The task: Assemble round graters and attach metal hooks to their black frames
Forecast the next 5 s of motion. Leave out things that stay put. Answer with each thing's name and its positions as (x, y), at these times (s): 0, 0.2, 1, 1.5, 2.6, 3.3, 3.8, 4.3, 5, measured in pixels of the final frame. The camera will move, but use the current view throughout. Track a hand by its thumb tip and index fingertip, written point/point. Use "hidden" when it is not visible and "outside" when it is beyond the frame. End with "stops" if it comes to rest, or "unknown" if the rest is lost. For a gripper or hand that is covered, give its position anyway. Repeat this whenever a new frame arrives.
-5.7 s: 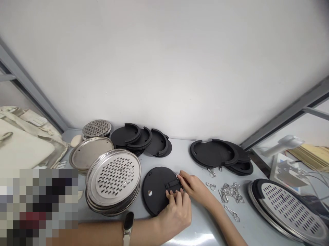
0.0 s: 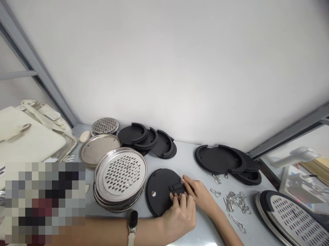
left hand: (190, 208)/(187, 199) (189, 207)/(187, 198) (186, 200)/(183, 194) stops
right hand: (182, 181)/(185, 188) (182, 181)/(185, 188) (180, 174)/(185, 183) (182, 176)/(184, 181) (181, 175)/(188, 183) (185, 182)/(189, 184) (187, 183)/(192, 185) (184, 177)/(190, 185) (182, 176)/(189, 185)

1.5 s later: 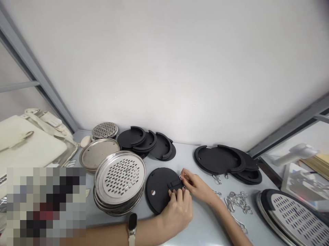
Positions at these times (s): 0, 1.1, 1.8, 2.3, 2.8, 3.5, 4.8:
right hand: (182, 177)/(184, 182) (181, 177)/(188, 184) (185, 184)/(189, 186) (187, 184)/(191, 186) (183, 179)/(190, 186) stops

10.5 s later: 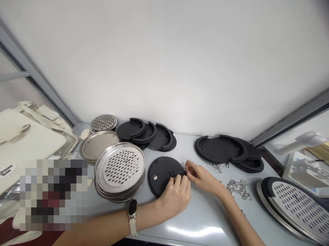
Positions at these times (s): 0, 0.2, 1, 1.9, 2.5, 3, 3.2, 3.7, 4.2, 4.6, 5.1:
left hand: (184, 189)/(184, 185) (184, 189)/(184, 185) (184, 188)/(183, 186) (184, 188)/(184, 186) (184, 187)/(184, 187) (183, 190)/(183, 191) (182, 190)/(182, 194) (182, 190)/(183, 193) (181, 187)/(181, 190) stops
right hand: (187, 171)/(189, 174) (186, 170)/(191, 175) (187, 167)/(189, 171) (183, 164)/(187, 172) stops

